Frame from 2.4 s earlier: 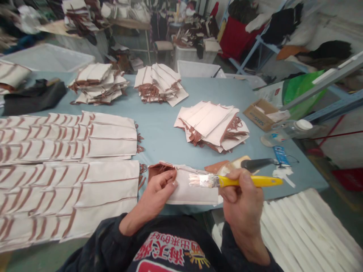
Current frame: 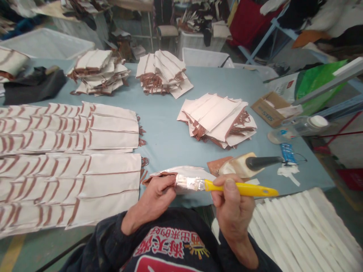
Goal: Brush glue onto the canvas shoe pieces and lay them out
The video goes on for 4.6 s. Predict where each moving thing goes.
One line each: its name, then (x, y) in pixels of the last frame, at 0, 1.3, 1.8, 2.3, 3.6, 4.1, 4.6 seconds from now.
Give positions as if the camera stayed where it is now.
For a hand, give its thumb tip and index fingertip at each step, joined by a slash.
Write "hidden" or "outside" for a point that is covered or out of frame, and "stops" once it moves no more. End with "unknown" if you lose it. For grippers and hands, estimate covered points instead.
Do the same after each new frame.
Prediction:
yellow-handled glue brush: (227, 187) (226, 200) (278, 211) (231, 217) hidden hidden hidden
white canvas piece with brown lining: hidden (188, 188) (184, 179) (178, 172) (172, 172) (156, 175) (125, 192)
right hand: (227, 177)/(212, 187) (213, 190)/(206, 191) (263, 200)/(242, 199) (215, 206)/(205, 213) unknown

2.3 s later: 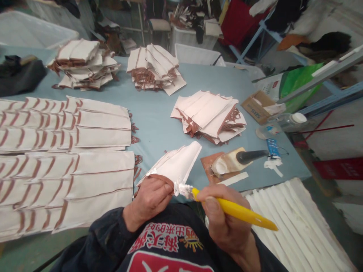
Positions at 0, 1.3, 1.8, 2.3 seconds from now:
white canvas piece with brown lining: (173, 166) (167, 166) (151, 170) (118, 190)
left hand: (168, 187)/(172, 197) (161, 171)/(168, 170) (122, 172)/(135, 175) (67, 225)/(87, 211)

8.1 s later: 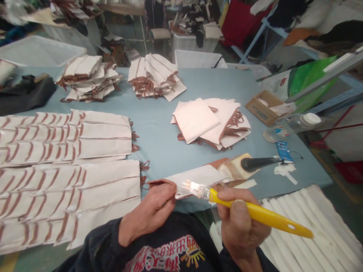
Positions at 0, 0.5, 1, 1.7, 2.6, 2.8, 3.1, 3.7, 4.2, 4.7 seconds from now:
yellow-handled glue brush: (244, 207) (236, 206) (234, 201) (231, 194) (207, 180) (218, 176) (214, 165) (246, 241) (216, 239) (246, 190)
white canvas piece with brown lining: (187, 181) (187, 178) (186, 176) (186, 200) (180, 204) (179, 195) (183, 192) (167, 196) (168, 192) (181, 201)
left hand: (170, 196)/(171, 209) (171, 193)/(171, 208) (177, 191)/(176, 204) (181, 189)/(177, 196) (182, 197)/(185, 198) (172, 190)/(173, 199) (171, 213)/(164, 220) (163, 214)/(164, 227) (165, 206)/(166, 220) (177, 192)/(166, 197)
right hand: (232, 199)/(217, 197) (222, 200)/(209, 204) unknown

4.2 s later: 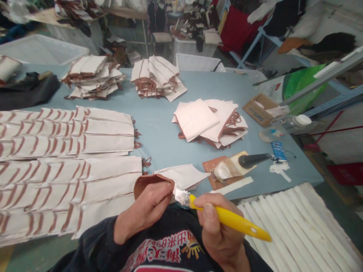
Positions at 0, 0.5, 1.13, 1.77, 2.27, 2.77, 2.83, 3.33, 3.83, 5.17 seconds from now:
yellow-handled glue brush: (218, 213) (245, 172) (256, 196) (227, 172) (228, 171) (235, 178) (237, 190) (229, 195) (221, 196) (249, 183)
white canvas piece with brown lining: (173, 180) (186, 187) (189, 194) (184, 194) (189, 195) (181, 195) (178, 194) (175, 176) (177, 173) (195, 188)
left hand: (171, 192)/(172, 205) (183, 178)/(171, 185) (188, 183)/(176, 189) (182, 182)/(169, 187) (175, 178)/(174, 190) (175, 192)/(168, 201) (174, 191)/(171, 199) (174, 187)/(182, 191) (175, 183)/(182, 191) (191, 174)/(180, 182)
right hand: (212, 197)/(201, 200) (242, 163)/(227, 173) (230, 185)/(217, 187) (219, 169)/(210, 164) (220, 167)/(213, 162) (228, 171)/(216, 169) (228, 178)/(215, 179) (216, 190)/(204, 192) (208, 187)/(198, 189) (225, 171)/(215, 173)

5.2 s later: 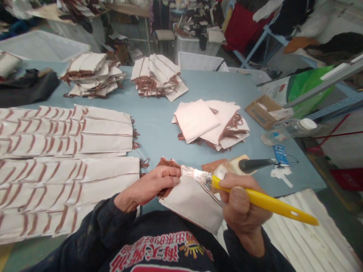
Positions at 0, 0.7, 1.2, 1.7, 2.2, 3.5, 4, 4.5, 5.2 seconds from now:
yellow-handled glue brush: (247, 194) (218, 171) (220, 163) (216, 226) (232, 217) (230, 178) (215, 184) (211, 198) (277, 233)
white canvas piece with brown lining: (190, 196) (185, 187) (184, 188) (179, 180) (178, 176) (188, 194) (185, 195) (177, 188) (179, 176)
left hand: (186, 182)/(175, 189) (180, 171)/(176, 184) (178, 193)/(167, 203) (173, 193)/(168, 205) (175, 191)/(172, 201) (182, 188)/(171, 192) (176, 184)/(162, 188) (172, 185)/(161, 189) (170, 191)/(163, 203)
right hand: (221, 180)/(211, 181) (212, 167)/(205, 163) (218, 160)/(211, 160) (200, 208)/(190, 212) (212, 204)/(200, 204) (224, 178)/(211, 179) (207, 178)/(197, 178) (208, 196)/(196, 195) (255, 215)/(238, 206)

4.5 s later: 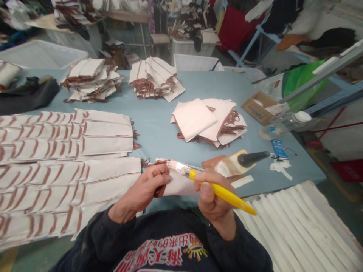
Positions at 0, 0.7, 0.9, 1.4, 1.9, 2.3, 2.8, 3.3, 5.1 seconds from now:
yellow-handled glue brush: (210, 186) (271, 211) (253, 193) (240, 199) (252, 198) (238, 177) (212, 166) (201, 157) (204, 166)
white canvas piece with brown lining: (179, 181) (180, 171) (177, 168) (178, 168) (181, 167) (179, 178) (182, 188) (175, 187) (124, 196)
left hand: (174, 178)/(163, 183) (172, 185)/(166, 195) (172, 191)/(175, 203) (173, 188)/(177, 198) (177, 189)/(182, 196) (181, 196)/(185, 203) (187, 205)/(190, 212) (170, 204)/(175, 206) (79, 248)/(96, 234)
right hand: (207, 184)/(197, 184) (251, 197)/(236, 192) (236, 182)/(224, 183) (219, 188)/(209, 192) (237, 188)/(222, 192) (231, 171)/(222, 172) (207, 164)/(203, 160) (199, 155)/(195, 155) (200, 163)/(196, 163)

